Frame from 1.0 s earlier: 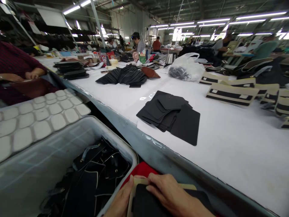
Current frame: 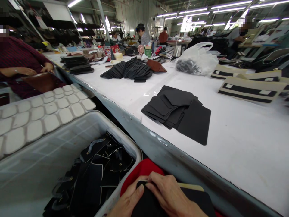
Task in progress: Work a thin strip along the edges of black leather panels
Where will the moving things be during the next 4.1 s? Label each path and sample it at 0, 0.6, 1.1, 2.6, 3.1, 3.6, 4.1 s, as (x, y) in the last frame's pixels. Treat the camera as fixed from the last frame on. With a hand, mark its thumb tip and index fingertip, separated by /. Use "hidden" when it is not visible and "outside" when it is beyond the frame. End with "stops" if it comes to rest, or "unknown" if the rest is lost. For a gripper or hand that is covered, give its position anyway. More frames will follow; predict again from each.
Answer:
black leather panel: (163, 204) (162, 204) (163, 203) (161, 208) (162, 209) (164, 209) (172, 210)
beige panel with black stripes: (185, 187) (185, 186) (186, 186) (195, 190) (159, 189) (160, 189) (169, 188)
left hand: (142, 184)/(149, 177) (145, 183)/(152, 178) (145, 182)/(153, 179) (141, 183)/(147, 188) (154, 192)/(158, 197) (154, 191)/(155, 199) (166, 191)/(170, 201)
right hand: (148, 183)/(151, 191) (147, 183)/(151, 192) (149, 186)/(149, 188) (156, 188)/(161, 196) (172, 193)/(174, 199) (172, 191)/(177, 199) (179, 190)/(181, 197)

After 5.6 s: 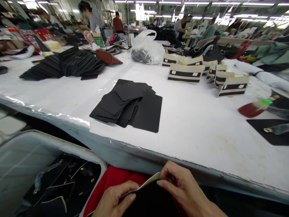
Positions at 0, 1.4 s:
black leather panel: (147, 202) (157, 198)

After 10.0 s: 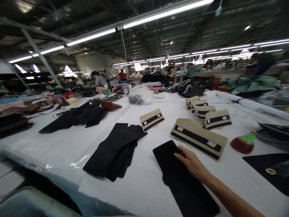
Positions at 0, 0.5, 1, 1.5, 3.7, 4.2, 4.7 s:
black leather panel: (183, 181) outside outside outside outside outside outside
right hand: (175, 152)/(173, 153) outside outside outside outside outside outside

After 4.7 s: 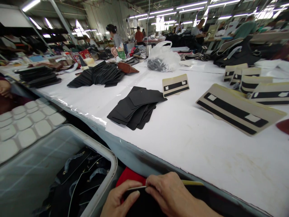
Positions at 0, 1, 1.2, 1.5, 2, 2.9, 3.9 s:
black leather panel: (149, 205) (149, 207) (147, 207) (147, 206) (146, 208) stops
left hand: (141, 191)/(143, 189) (138, 192)/(138, 198) (136, 191)/(137, 197) (137, 190)/(142, 193) (138, 189)/(138, 202) (133, 191)/(139, 201) (146, 190)/(146, 201)
right hand: (150, 188)/(151, 196) (159, 189)/(161, 195) (156, 188)/(159, 194) (155, 187)/(158, 195) (153, 193)/(157, 197) (153, 188)/(155, 191) (152, 190)/(154, 194)

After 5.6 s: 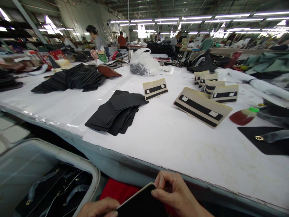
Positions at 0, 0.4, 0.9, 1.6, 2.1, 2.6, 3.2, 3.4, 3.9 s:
black leather panel: (142, 206) (143, 206) (143, 207) (145, 212) outside outside (140, 212) (141, 209) (142, 212)
beige panel with black stripes: (137, 194) (138, 193) (139, 195) (144, 196) (143, 199) (137, 202) (143, 193) stops
right hand: (153, 193)/(165, 194) (155, 193)/(164, 197) (154, 191)/(166, 197) (153, 194)/(155, 198) (148, 206)/(147, 205) (142, 201)/(149, 208) (149, 207)/(160, 204) (149, 202)/(159, 203) (147, 188)/(159, 202)

